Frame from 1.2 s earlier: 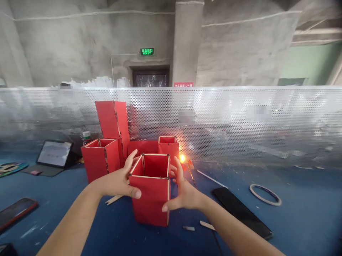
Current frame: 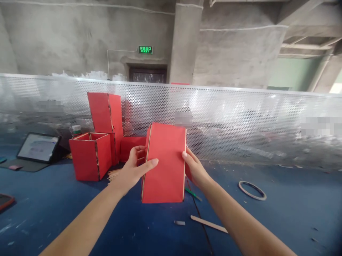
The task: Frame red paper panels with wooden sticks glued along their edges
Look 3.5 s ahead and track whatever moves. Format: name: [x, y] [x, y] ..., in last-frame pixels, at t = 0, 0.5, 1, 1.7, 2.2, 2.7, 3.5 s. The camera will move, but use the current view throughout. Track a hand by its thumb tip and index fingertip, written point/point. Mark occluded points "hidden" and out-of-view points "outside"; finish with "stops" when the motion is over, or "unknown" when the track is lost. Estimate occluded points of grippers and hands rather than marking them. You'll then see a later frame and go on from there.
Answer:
red paper box with wooden stick frame: [164, 164] [180, 164] [186, 146] [189, 144] [195, 143] [183, 144] [168, 166]
thin wooden stick: hidden [165, 220] [167, 201] [171, 166] [144, 187] [125, 203] [125, 203]
left hand: [158, 156]/[148, 150] [162, 153]/[159, 159] [166, 157]/[166, 165] [165, 166]/[167, 172] unknown
right hand: [180, 153]/[175, 144] [198, 153]/[183, 156] [205, 145]/[192, 145] [206, 142]/[196, 141] [211, 142]/[203, 143] [203, 139]/[191, 141] [179, 163]/[176, 147]

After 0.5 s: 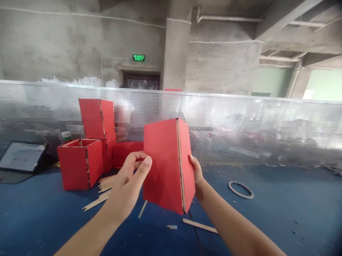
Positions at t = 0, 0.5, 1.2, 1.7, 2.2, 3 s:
red paper box with wooden stick frame: [168, 166] [176, 149] [178, 146] [184, 145] [172, 147] [159, 168]
thin wooden stick: [143, 209] [146, 194] [156, 166] [133, 189] [115, 207] [115, 207]
left hand: [149, 155]/[149, 161] [154, 159]/[156, 167] [155, 168]/[157, 174] unknown
right hand: [185, 154]/[172, 158] [192, 146]/[181, 147] [194, 144]/[185, 144] [198, 144]/[191, 145] [190, 141]/[179, 144] [168, 164]/[166, 149]

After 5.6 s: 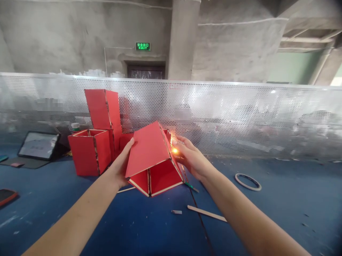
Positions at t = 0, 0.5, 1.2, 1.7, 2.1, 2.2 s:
red paper box with wooden stick frame: [154, 159] [155, 158] [191, 125] [204, 122] [190, 129] [187, 130]
left hand: [138, 138]/[147, 146] [140, 136]/[146, 141] [127, 131]/[131, 132] [125, 132]/[129, 132] [133, 134]/[135, 135] [139, 136]/[140, 136]
right hand: [172, 139]/[172, 137] [175, 137]/[170, 138] [214, 120]/[198, 124] [227, 121]/[209, 122] [208, 121]/[198, 128] [206, 122]/[196, 128]

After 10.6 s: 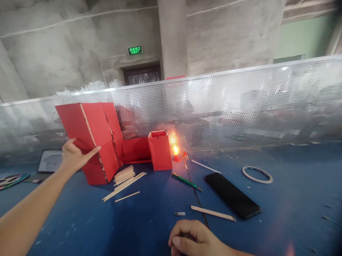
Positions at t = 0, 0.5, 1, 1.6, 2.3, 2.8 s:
right hand: [172, 240]/[169, 249] [172, 239]/[169, 250] [173, 234]/[169, 249] [171, 237]/[172, 238] [182, 209]/[178, 215] [181, 205]/[180, 207]

